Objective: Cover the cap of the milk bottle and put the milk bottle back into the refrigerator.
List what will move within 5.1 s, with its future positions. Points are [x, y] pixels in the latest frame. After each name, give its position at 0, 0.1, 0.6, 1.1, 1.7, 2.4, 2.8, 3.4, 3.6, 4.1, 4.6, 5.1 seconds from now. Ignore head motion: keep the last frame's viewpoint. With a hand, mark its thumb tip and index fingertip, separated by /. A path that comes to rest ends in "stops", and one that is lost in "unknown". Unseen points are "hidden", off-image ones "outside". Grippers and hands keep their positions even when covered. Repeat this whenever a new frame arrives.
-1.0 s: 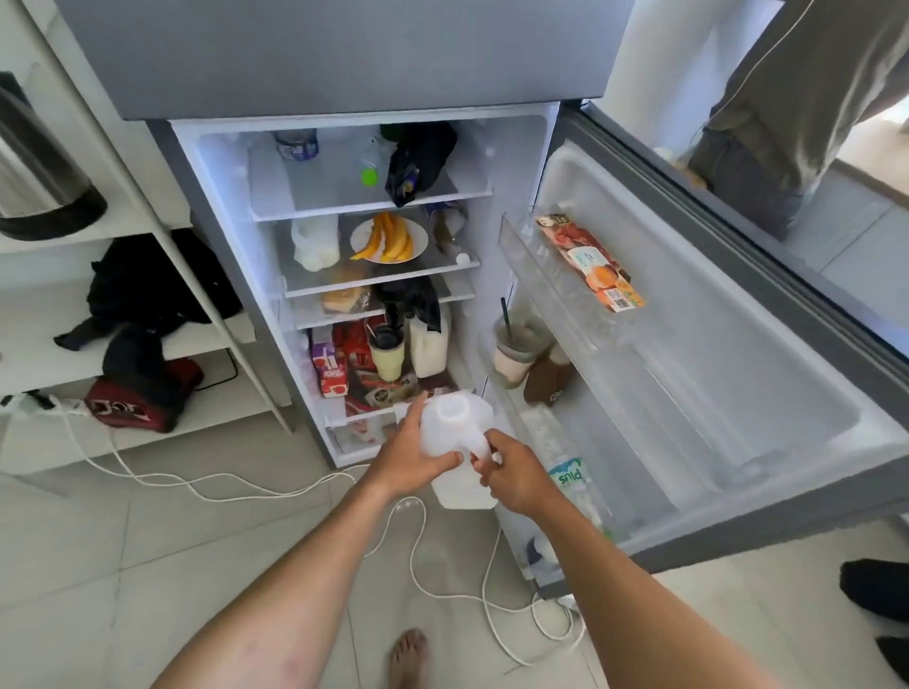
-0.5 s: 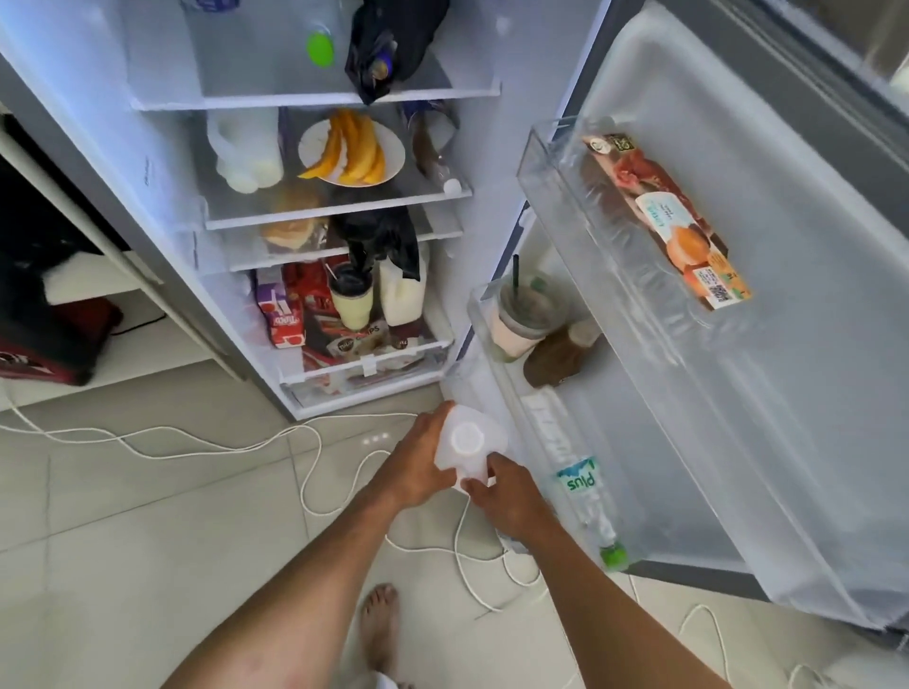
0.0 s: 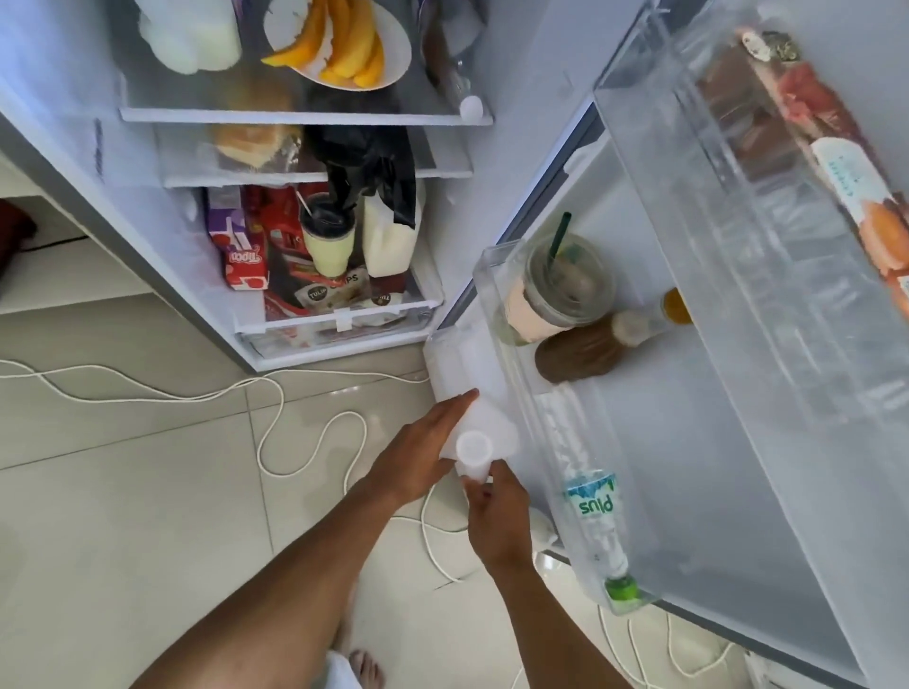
white plastic milk bottle: [480, 438] [482, 441] [495, 432] [499, 434] [500, 439] [488, 463] [488, 463] [488, 463] [488, 463] hidden hidden hidden
gray lower refrigerator door: [696, 384] [696, 384] [696, 384] [696, 384] [696, 384] [696, 384] [696, 384] [696, 384] [696, 384] [626, 386] [583, 376] [517, 364]
left hand: [446, 463]/[473, 391] [449, 460]/[475, 393] [480, 446]/[475, 403] [481, 441]/[487, 402] [482, 441]/[485, 407] [414, 387]/[409, 402] [421, 383]/[412, 400] outside/[783, 471] unknown
right hand: [467, 478]/[474, 484] [466, 479]/[473, 485] [490, 462]/[498, 464] [482, 457]/[488, 460] [492, 462]/[496, 465] [447, 434]/[433, 464] [489, 433]/[455, 470] outside unknown

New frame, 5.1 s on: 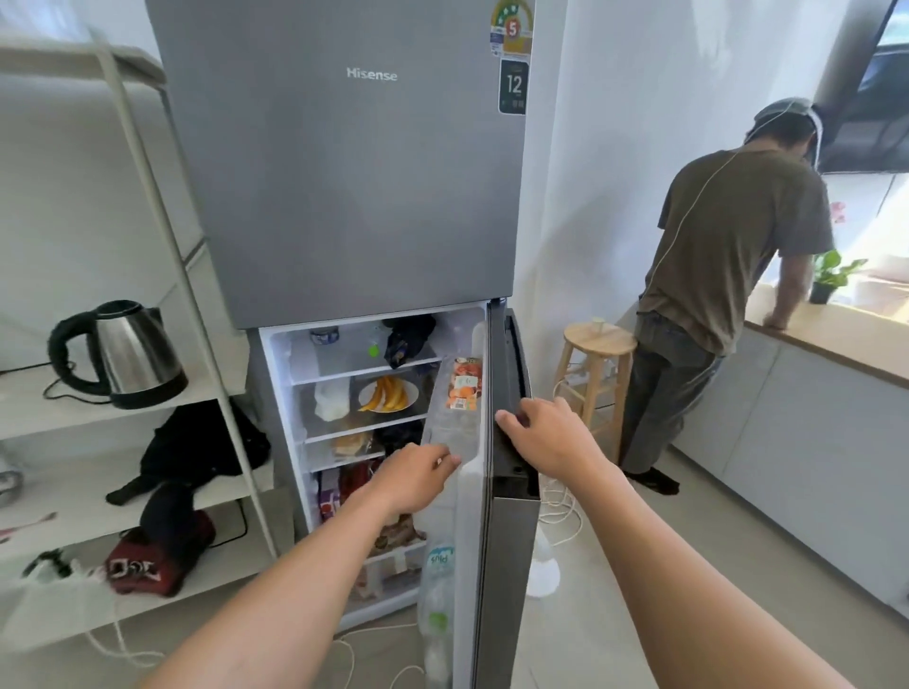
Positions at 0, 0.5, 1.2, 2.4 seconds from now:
gray lower refrigerator door: [486, 511] [450, 493] [422, 475] [430, 445]
left hand: [458, 452]/[450, 476] [413, 391]/[408, 399] [332, 365]/[325, 355] [284, 326]/[275, 287]
right hand: [500, 408]/[523, 437] [435, 411]/[434, 433] [352, 389]/[341, 386] [332, 356]/[321, 344]

